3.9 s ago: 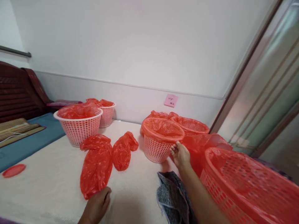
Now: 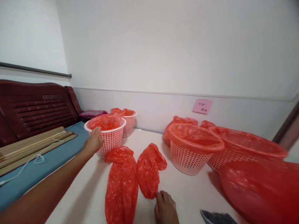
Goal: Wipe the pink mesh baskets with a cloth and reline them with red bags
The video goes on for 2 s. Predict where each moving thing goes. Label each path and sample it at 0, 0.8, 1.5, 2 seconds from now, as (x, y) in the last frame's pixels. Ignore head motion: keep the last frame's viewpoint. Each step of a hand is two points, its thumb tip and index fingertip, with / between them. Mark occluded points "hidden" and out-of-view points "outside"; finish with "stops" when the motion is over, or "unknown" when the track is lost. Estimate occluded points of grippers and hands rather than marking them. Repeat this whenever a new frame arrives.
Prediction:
pale pink mesh basket: (107, 136) (102, 135) (102, 135) (95, 136)
red plastic liner bag: (106, 123) (101, 132) (101, 133) (92, 133)
left hand: (106, 136)/(104, 129) (101, 149)/(97, 152) (101, 152)/(97, 155) (91, 154)/(88, 153)

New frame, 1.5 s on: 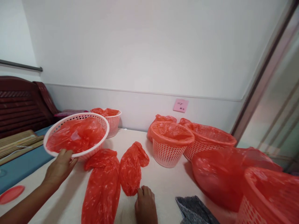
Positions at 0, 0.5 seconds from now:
pale pink mesh basket: (78, 137) (70, 138)
red plastic liner bag: (77, 135) (65, 135)
left hand: (77, 156)/(73, 160) (62, 158)/(60, 158)

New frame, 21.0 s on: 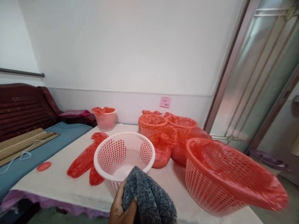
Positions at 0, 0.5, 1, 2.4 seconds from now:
pale pink mesh basket: (125, 164) (125, 164) (132, 180) (137, 186)
left hand: (137, 189)/(132, 174) (109, 162)/(104, 155) (104, 166)/(108, 150) (109, 188)/(103, 177)

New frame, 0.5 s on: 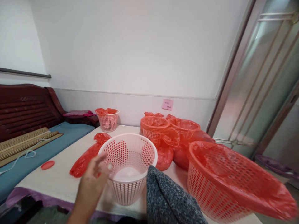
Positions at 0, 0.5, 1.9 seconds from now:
pale pink mesh basket: (128, 167) (135, 182) (140, 187)
left hand: (113, 163)/(108, 155) (108, 166)/(112, 151) (112, 188)/(106, 177)

